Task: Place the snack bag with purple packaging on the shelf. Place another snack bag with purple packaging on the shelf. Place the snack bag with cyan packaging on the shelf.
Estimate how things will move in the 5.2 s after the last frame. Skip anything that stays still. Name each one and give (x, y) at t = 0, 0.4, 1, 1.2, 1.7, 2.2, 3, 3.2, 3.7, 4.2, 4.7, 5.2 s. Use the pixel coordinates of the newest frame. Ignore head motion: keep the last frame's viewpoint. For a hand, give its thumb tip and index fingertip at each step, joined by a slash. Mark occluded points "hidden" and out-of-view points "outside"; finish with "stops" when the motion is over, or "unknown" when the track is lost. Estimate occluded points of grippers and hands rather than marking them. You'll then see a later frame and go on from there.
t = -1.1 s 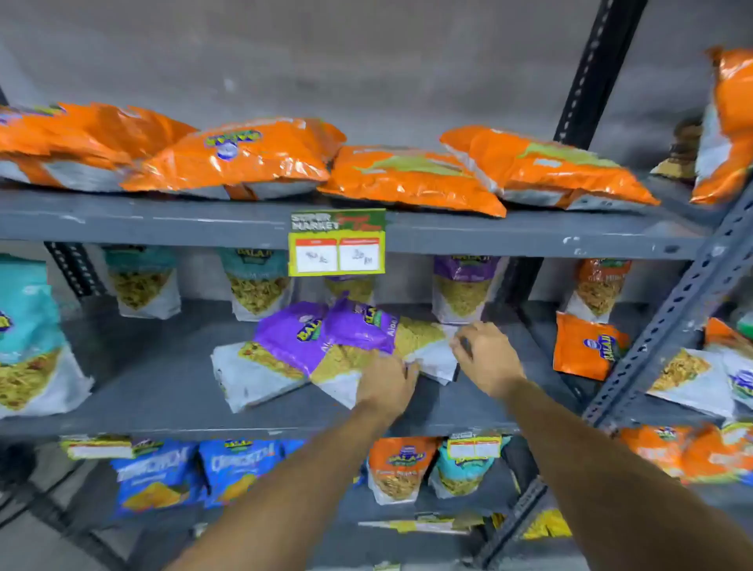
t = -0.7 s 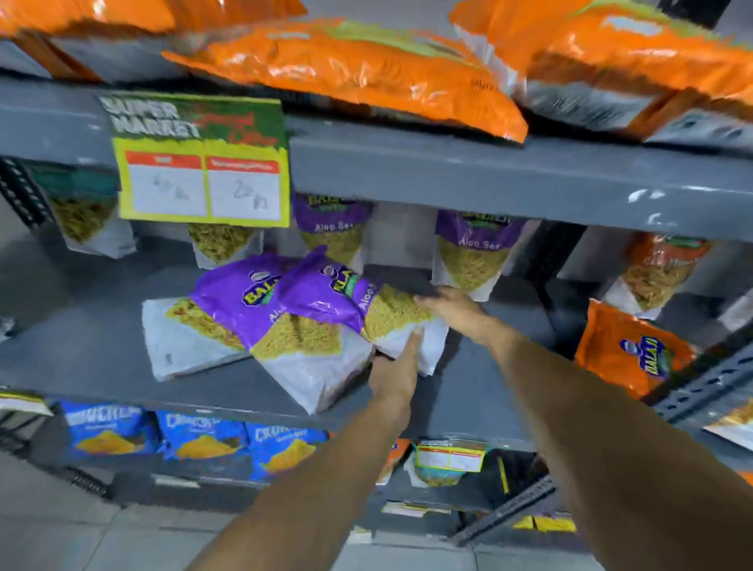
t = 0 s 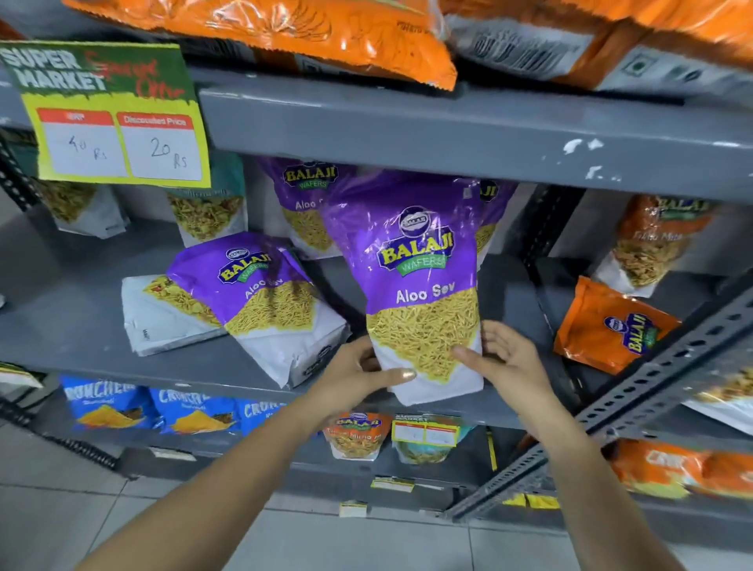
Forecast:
purple Balaji Aloo Sev snack bag: (418, 283) (470, 257) (471, 287) stops
purple Balaji Aloo Sev snack bag: (261, 301) (261, 301) (263, 298) (267, 301) (301, 294) (370, 260) (360, 259) stops
cyan Balaji Khatta Mitha Mix snack bag: (173, 311) (173, 311) (173, 311) (173, 311) (173, 311) (173, 311) (190, 291) (178, 286) (108, 264) (76, 229) (89, 232) (79, 245)
left hand: (411, 375)/(407, 348) (434, 332)/(431, 297) (287, 322)/(248, 319) (275, 319)/(256, 348) (271, 372)/(270, 344) (323, 313)/(328, 284) (173, 279)/(177, 290) (159, 277)/(149, 280) (76, 318)/(81, 302) (65, 271)/(59, 253) (30, 201)/(33, 189) (42, 291)/(63, 266)
right hand: (453, 354)/(462, 333) (481, 320)/(496, 298) (357, 313)/(361, 315) (309, 302)/(323, 323) (328, 370)/(334, 344) (363, 328)/(382, 303) (216, 290)/(233, 307) (217, 302)/(227, 305) (152, 302)/(167, 278) (127, 236)/(142, 213) (134, 206)/(150, 200) (56, 302)/(113, 272)

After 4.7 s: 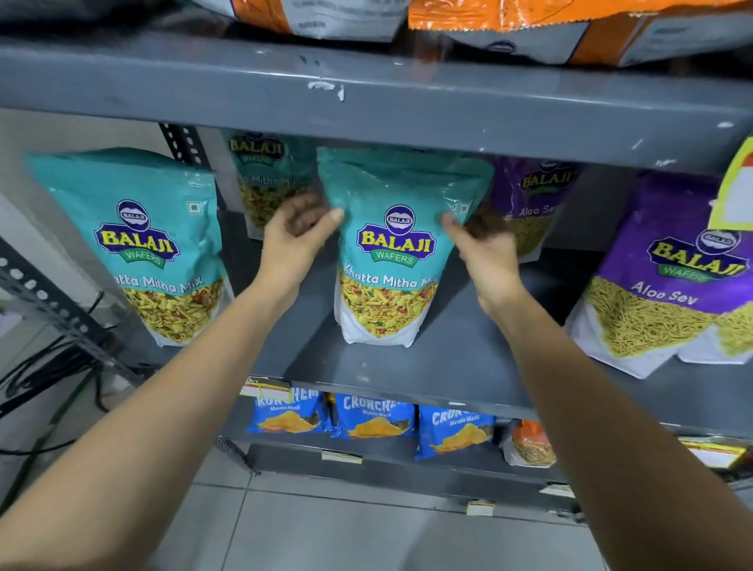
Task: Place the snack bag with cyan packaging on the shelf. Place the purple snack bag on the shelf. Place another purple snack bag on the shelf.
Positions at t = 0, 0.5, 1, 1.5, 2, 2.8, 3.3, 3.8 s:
purple Balaji Aloo Sev snack bag: (732, 330) (732, 330) (732, 330) (732, 330) (732, 330) (732, 330) outside outside
purple Balaji Aloo Sev snack bag: (676, 277) (676, 277) (676, 277) (662, 277) (638, 297) (604, 292) (589, 288) (589, 288)
cyan Balaji Khatta Mitha Mix snack bag: (393, 250) (372, 262) (364, 266) stops
left hand: (337, 218)/(321, 204) (342, 310)/(338, 282) (431, 313)/(390, 324) (604, 340)/(580, 299) (570, 247)/(569, 235) (573, 330)/(522, 293) (742, 345)/(712, 293) outside/(752, 292)
right hand: (440, 222)/(450, 214) (372, 323)/(386, 288) (585, 333)/(600, 336) (628, 343)/(650, 319) (718, 246)/(724, 258) (630, 344)/(629, 323) outside outside

